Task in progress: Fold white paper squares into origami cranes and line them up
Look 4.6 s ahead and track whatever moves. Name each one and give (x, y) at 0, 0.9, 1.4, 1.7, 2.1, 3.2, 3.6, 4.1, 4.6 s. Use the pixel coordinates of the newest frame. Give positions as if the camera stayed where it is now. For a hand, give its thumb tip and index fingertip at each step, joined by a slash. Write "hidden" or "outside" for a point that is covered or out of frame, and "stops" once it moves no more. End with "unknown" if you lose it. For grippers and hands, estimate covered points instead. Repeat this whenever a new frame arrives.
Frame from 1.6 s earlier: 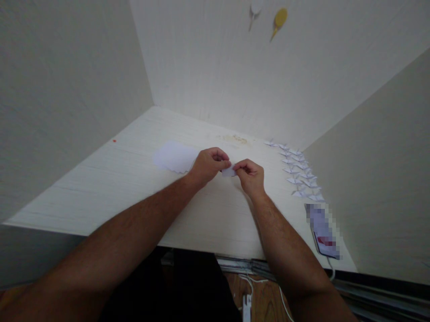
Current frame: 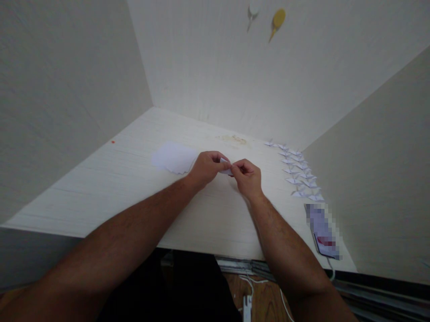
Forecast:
left hand: (232, 166)/(230, 164) (232, 165)/(228, 165) (228, 165)/(225, 165) (227, 172)/(226, 169) (226, 175)/(228, 167) (229, 174)/(226, 173) stops

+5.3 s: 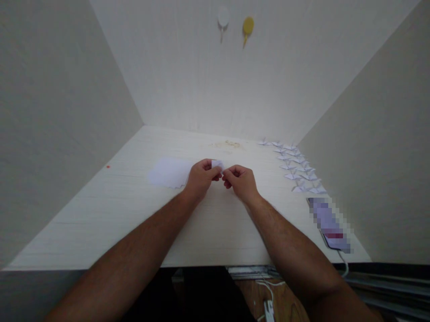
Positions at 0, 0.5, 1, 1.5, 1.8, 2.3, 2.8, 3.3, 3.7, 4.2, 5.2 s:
partly folded white origami paper: (218, 165) (218, 165) (222, 168) (225, 170) (224, 167) (224, 168) (223, 168) (220, 168) (221, 169) (223, 170) (223, 173)
right hand: (223, 171)/(224, 177) (223, 171)/(224, 172) (229, 168)/(230, 166) (233, 170)/(235, 168) (230, 167)/(231, 167) (228, 166)/(231, 168) (228, 168)/(229, 169) (226, 170)/(227, 172) stops

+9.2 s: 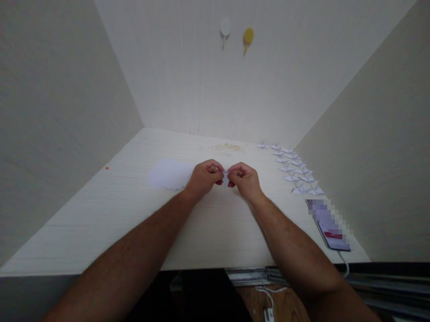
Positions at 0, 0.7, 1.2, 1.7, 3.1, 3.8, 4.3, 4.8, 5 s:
right hand: (228, 175)/(229, 172) (231, 172)/(229, 172) (228, 170)/(229, 170) (227, 171)/(228, 173) (226, 174)/(229, 178) (229, 170)/(231, 171) (233, 168)/(233, 170) (230, 172)/(228, 172) (229, 173)/(227, 168)

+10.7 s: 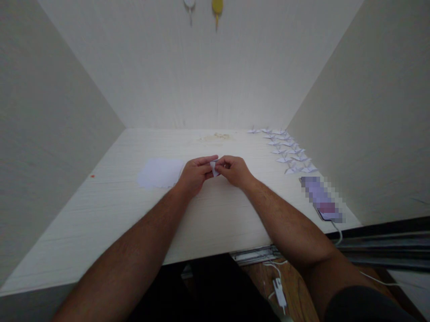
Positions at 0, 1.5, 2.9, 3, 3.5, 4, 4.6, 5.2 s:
right hand: (217, 167)/(216, 168) (219, 163)/(221, 161) (219, 163)/(218, 165) (221, 164)/(219, 164) (224, 161)/(219, 160) (221, 172)/(214, 170) (218, 173)/(217, 174) (219, 171)/(225, 168)

